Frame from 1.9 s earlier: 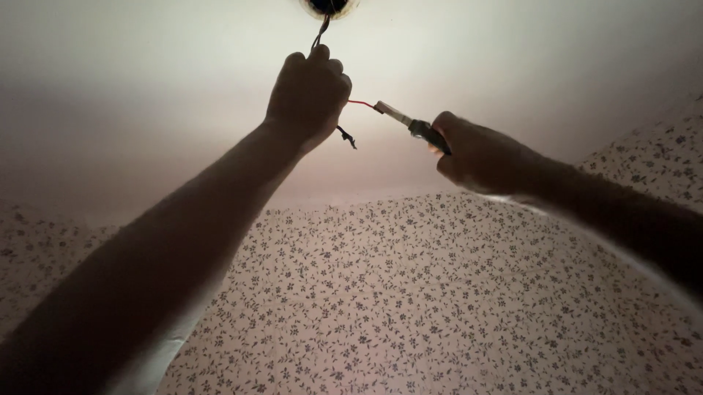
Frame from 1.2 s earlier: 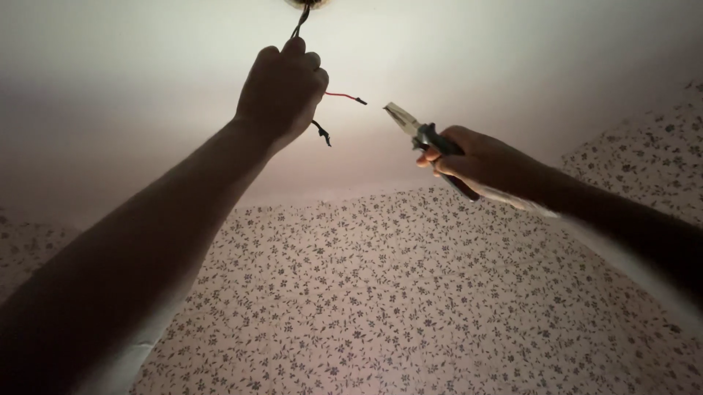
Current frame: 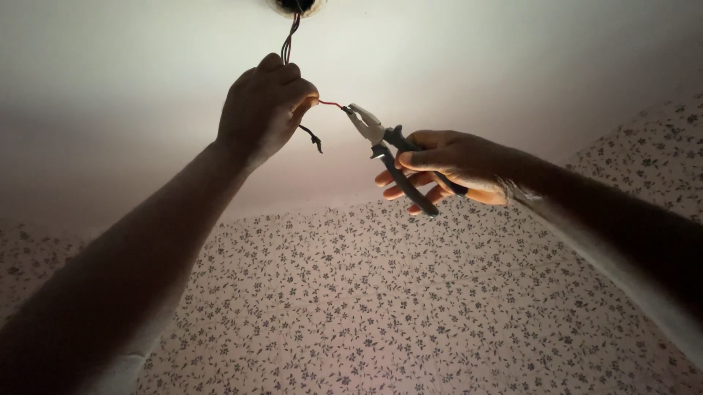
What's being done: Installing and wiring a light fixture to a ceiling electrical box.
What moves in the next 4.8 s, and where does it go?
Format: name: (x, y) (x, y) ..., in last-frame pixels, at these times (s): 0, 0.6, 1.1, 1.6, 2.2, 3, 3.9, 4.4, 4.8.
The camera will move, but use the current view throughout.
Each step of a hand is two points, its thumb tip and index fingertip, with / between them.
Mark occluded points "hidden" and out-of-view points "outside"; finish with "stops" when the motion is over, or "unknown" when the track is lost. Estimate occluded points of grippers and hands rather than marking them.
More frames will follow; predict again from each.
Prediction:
dark-handled combination pliers: (389, 146) (388, 151) (396, 183) (397, 157) (381, 156) (380, 154) (414, 236) (417, 220) (418, 199)
red and black electrical wires: (308, 105) (309, 108) (300, 107) (293, 109) (294, 113) (295, 114) (299, 109) (301, 115) (304, 123)
scrap of black insulating tape: (346, 110) (346, 114) (337, 121) (337, 121) (337, 121) (339, 125) (367, 208) (374, 182) (379, 160)
left hand: (315, 104)/(310, 100) (317, 107)/(311, 104) (306, 105)/(303, 103) (291, 104)/(291, 102) (292, 110)/(294, 105) (297, 110)/(296, 107) (289, 101)/(290, 102) (291, 107)/(291, 109) (289, 114)/(286, 118)
right hand: (395, 155)/(390, 162) (399, 169)/(399, 177) (402, 197)/(414, 215) (403, 170)/(396, 177) (391, 176)/(392, 179) (391, 169)/(392, 176) (417, 252)/(429, 265) (421, 239)/(426, 251) (421, 213)/(424, 223)

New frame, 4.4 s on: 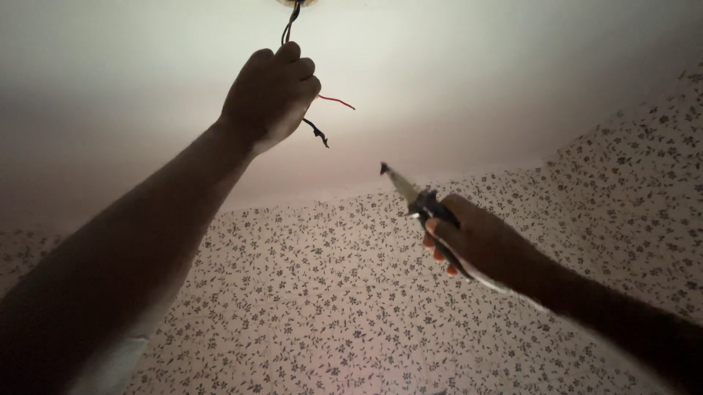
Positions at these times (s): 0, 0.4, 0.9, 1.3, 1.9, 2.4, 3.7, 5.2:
dark-handled combination pliers: (425, 206) (426, 185) (413, 203) (402, 207) (361, 228) (323, 307) outside outside
red and black electrical wires: (310, 101) (312, 109) (317, 90) (307, 83) (306, 36) hidden hidden hidden
scrap of black insulating tape: (383, 168) (388, 146) (381, 163) (369, 164) (339, 181) (308, 255) outside hidden
left hand: (300, 93)/(300, 95) (298, 100)/(295, 104) (323, 82)/(318, 81) (312, 75)/(321, 57) (276, 178)/(271, 172) (280, 325)/(277, 320) outside outside
right hand: (429, 225)/(434, 237) (429, 198)/(433, 209) (417, 214)/(418, 226) (404, 220)/(404, 235) (367, 242)/(362, 259) (331, 317)/(318, 329) outside outside

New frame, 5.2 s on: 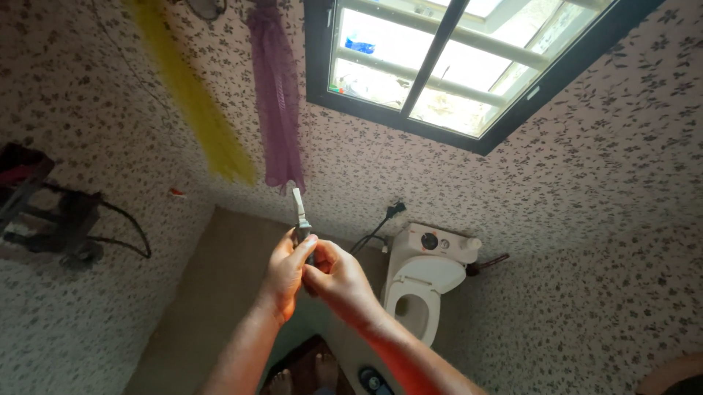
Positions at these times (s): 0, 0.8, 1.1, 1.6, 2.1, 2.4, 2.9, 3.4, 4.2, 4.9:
dark-handled combination pliers: (302, 230) (312, 157) (322, 133) (330, 112) (322, 105) (321, 113) (327, 119) (327, 138) (345, 141) (334, 171)
dark-framed sliding window pane: (387, 49) (387, 49) (387, 49) (404, 20) (416, 29) (461, 26) (495, 20) stops
round white recessed light: hidden hidden hidden hidden hidden (372, 66) (372, 66) (372, 66) (372, 66) (388, 53)
left hand: (312, 238)/(314, 240) (320, 153)/(328, 153) (330, 134)/(334, 134) (339, 112)/(340, 117) (330, 102)/(334, 110) (331, 112)/(333, 118) (337, 119)/(339, 124) (336, 137)/(339, 141) (354, 140)/(356, 146) (342, 171)/(345, 178)
right hand: (300, 265)/(302, 257) (329, 142)/(322, 138) (343, 59)/(343, 54) outside (365, 3)/(367, 4) (411, 16)/(416, 18) (392, 49)/(389, 50) (379, 57)/(391, 61) (375, 56)/(390, 45) (395, 52)/(400, 35)

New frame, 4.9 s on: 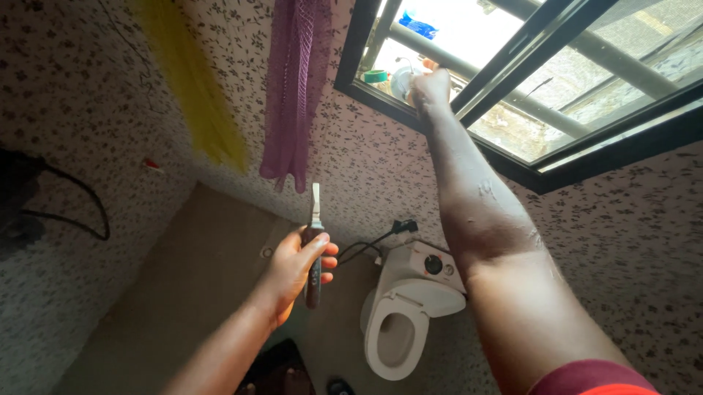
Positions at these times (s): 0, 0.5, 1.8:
dark-handled combination pliers: (315, 234) (303, 263) outside
round white recessed light: (408, 83) (420, 68) outside
left hand: (325, 237)/(328, 242) (310, 265)/(315, 268) outside/(218, 383)
right hand: (415, 79)/(424, 59) (431, 63)/(438, 59) (288, 382)/(298, 325)

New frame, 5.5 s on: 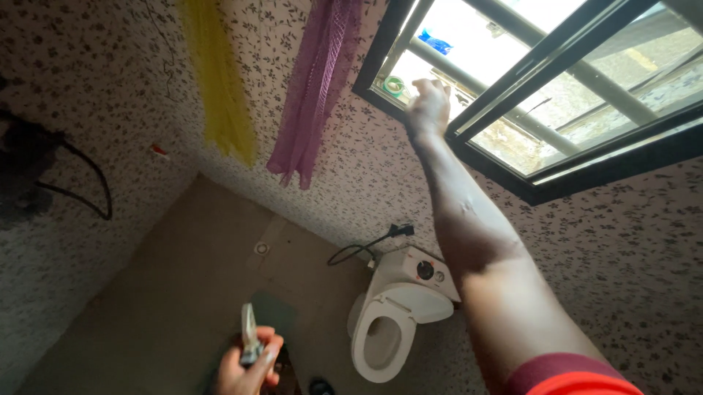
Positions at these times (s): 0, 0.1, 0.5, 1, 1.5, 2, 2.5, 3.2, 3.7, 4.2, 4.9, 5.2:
dark-handled combination pliers: (252, 353) (255, 339) (254, 367) (305, 200) (329, 150) (331, 168) (321, 175) (251, 299) outside outside outside outside
dark-framed sliding window pane: (560, 88) (560, 88) (560, 88) (560, 88) (560, 88) (566, 83) (495, 33) (502, 302) stops
small white LED driver with leads: hidden hidden hidden hidden (409, 99) (470, 113) (395, 89) (323, 268) outside outside outside outside
left hand: (274, 351)/(270, 342) (276, 333)/(273, 323) (276, 353)/(271, 347) (324, 201)/(317, 181) (353, 154)/(339, 134) (353, 173)/(341, 150) (341, 179)/(329, 154) (288, 282)/(277, 285) outside outside outside outside
right hand: (416, 95)/(409, 84) (418, 101)/(415, 96) (410, 100)/(406, 93) (410, 94)/(408, 87) (413, 82)/(412, 69) (477, 101)/(503, 78) (405, 67)/(433, 29) (332, 239)/(329, 218) (293, 393)/(292, 354) outside outside outside

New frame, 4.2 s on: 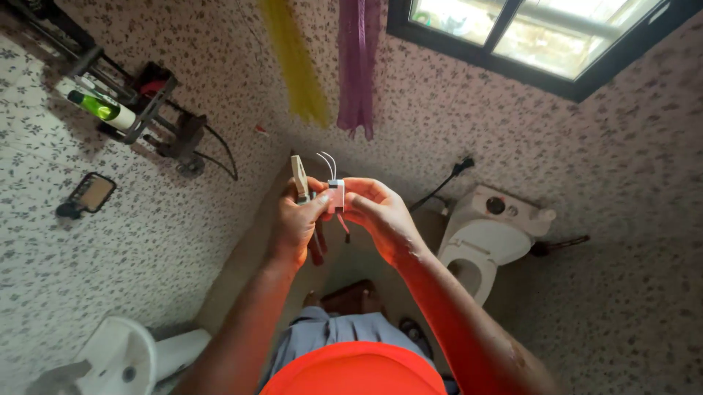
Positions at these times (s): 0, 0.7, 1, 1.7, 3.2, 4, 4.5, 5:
dark-handled combination pliers: (305, 201) (292, 235) (292, 236) (293, 239) (294, 233) (300, 233) (306, 232) (315, 232)
small white LED driver with leads: (335, 196) (326, 232) (326, 235) (325, 238) (326, 240) (324, 247) (329, 248) (333, 246)
left hand: (327, 195)/(321, 189) (313, 228)/(311, 224) (313, 231)/(311, 226) (312, 233)/(310, 229) (315, 225)/(309, 222) (319, 224)/(313, 222) (327, 224)/(322, 222) (332, 224)/(335, 221)
right hand: (354, 193)/(344, 183) (338, 234)/(328, 221) (338, 235)/(329, 225) (337, 237)/(330, 228) (336, 240)/(330, 230) (346, 218)/(343, 214) (336, 218)/(332, 213) (340, 212)/(339, 213)

